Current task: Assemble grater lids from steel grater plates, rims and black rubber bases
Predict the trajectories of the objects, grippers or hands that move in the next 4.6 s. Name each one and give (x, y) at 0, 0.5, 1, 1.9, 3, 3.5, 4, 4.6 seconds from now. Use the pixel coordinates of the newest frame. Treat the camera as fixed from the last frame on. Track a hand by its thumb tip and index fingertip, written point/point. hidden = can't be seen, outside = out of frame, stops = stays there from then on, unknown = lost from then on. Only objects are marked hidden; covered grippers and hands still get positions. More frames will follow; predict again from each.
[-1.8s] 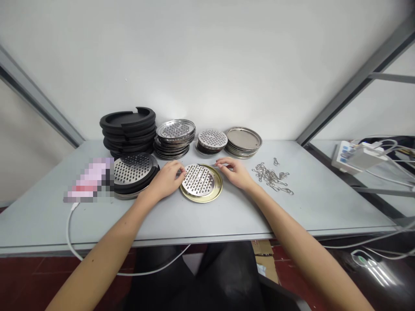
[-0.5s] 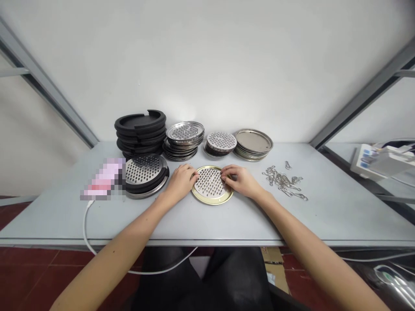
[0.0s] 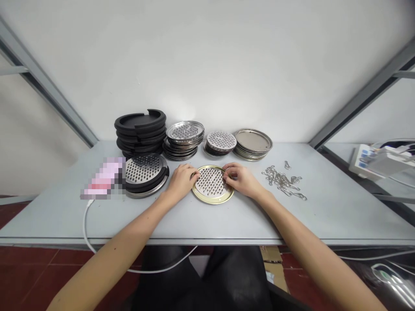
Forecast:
left hand: (198, 175)/(199, 176) (199, 175)/(200, 176) (198, 176)/(199, 177) (200, 177)/(199, 178) (205, 207)/(209, 169) (205, 206)/(208, 174) (203, 207)/(205, 168) (205, 204)/(202, 171)
right hand: (227, 179)/(224, 181) (228, 178)/(225, 180) (228, 177)/(225, 180) (226, 175)/(225, 180) (222, 178)/(218, 175) (223, 180)/(219, 177) (227, 175)/(222, 171) (227, 178)/(220, 178)

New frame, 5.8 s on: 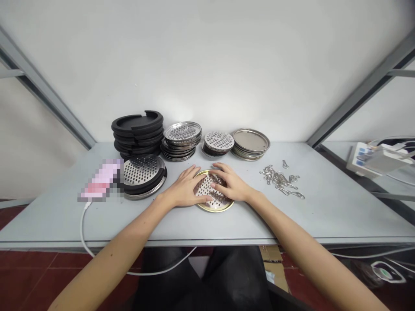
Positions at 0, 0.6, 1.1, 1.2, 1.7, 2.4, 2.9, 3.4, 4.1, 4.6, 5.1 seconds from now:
right hand: (211, 186)/(208, 172) (211, 183)/(209, 173) (210, 185)/(209, 175) (210, 186)/(209, 176) (211, 182)/(208, 176) (216, 184)/(210, 167) (213, 183)/(210, 171) (215, 185)/(210, 176) (213, 184)/(209, 176) (226, 167)/(222, 161) (224, 172)/(221, 164)

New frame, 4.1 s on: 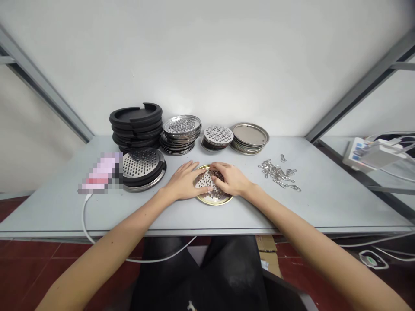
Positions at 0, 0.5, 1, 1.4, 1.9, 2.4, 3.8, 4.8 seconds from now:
gold-rimmed round metal tray: (213, 185) (215, 182) (215, 181) (215, 171) (209, 176) (207, 169) stops
small flat perforated steel disc: (213, 186) (215, 182) (215, 181) (215, 171) (208, 177) (207, 170) stops
right hand: (213, 177)/(208, 169) (226, 161)/(221, 155) (223, 165)/(220, 158) (230, 160)/(227, 148) (217, 172)/(214, 160) (233, 157)/(229, 154) (232, 161)/(226, 158) (231, 160)/(226, 160)

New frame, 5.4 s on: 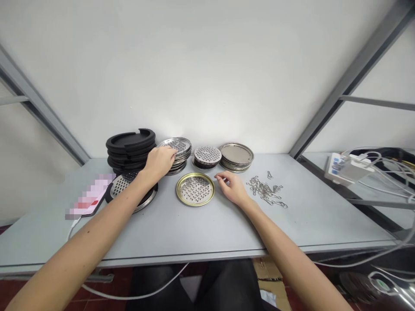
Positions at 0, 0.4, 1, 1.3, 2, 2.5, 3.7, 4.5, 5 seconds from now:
large rimmed steel grater plate: (174, 146) (177, 143) (215, 160) (205, 165) (204, 165) (201, 186) (197, 189) stops
left hand: (173, 155)/(176, 156) (174, 151)/(177, 152) (199, 182)/(207, 180) (197, 187)/(204, 186) (183, 181)/(174, 159) (200, 206)/(195, 173) (194, 205)/(186, 174) (193, 208)/(187, 175) (194, 209)/(188, 176)
right hand: (218, 178)/(214, 179) (218, 180)/(213, 181) (242, 173)/(215, 162) (227, 168)/(215, 173) (222, 174)/(219, 166) (224, 179)/(216, 174) (214, 185)/(206, 182) (215, 186)/(206, 181) (211, 186)/(207, 182)

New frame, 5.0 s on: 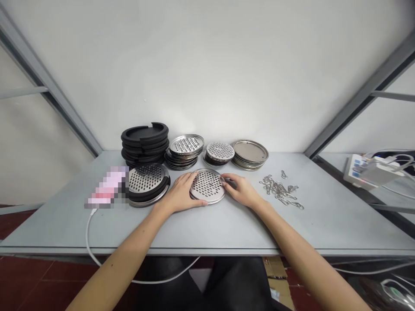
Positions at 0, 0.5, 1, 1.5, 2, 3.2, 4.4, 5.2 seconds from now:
gold-rimmed round metal tray: hidden hidden hidden (208, 185) (214, 184) (216, 176) (216, 180) (221, 179)
large rimmed steel grater plate: (207, 186) (206, 185) (207, 184) (208, 179) (214, 179) (215, 172) (215, 176) (219, 175)
left hand: (206, 205)/(200, 171) (206, 204)/(199, 173) (205, 205)/(196, 174) (204, 188)/(198, 175) (202, 185)/(204, 177) (200, 181)/(199, 168) (199, 183)/(200, 174) (201, 185)/(203, 174)
right hand: (223, 183)/(219, 179) (221, 184)/(217, 177) (221, 185)/(217, 177) (224, 184)/(220, 175) (224, 184)/(222, 170) (231, 175)/(229, 167) (227, 181)/(226, 169) (232, 180)/(230, 173)

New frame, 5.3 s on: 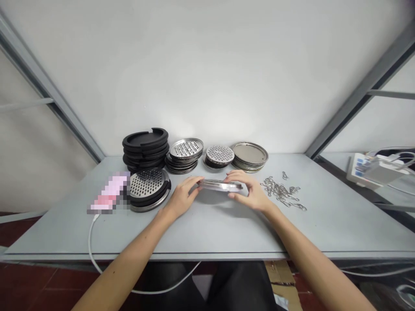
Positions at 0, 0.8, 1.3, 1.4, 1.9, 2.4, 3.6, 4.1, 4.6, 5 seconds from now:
large rimmed steel grater plate: (220, 184) (218, 189) (227, 189) (229, 188) (233, 186) (233, 185) (240, 185) (238, 181) (234, 181) (222, 187)
black rubber base: (145, 139) (145, 139) (145, 139) (145, 139) (145, 137) (157, 137) (208, 185) (205, 187) stops
left hand: (200, 188)/(205, 177) (209, 205)/(209, 185) (216, 204)/(218, 187) (218, 208)/(219, 186) (162, 147)/(155, 139) (166, 143)/(169, 139) (205, 202)/(209, 194) (201, 206)/(195, 201) (202, 194)/(198, 198) (204, 194)/(206, 181)
right hand: (228, 193)/(224, 183) (220, 210)/(217, 199) (223, 190)/(221, 180) (227, 187)/(226, 180) (232, 184)/(230, 177) (232, 184)/(230, 177) (222, 196)/(219, 177) (235, 195)/(225, 183) (235, 190)/(228, 180) (223, 202)/(217, 187)

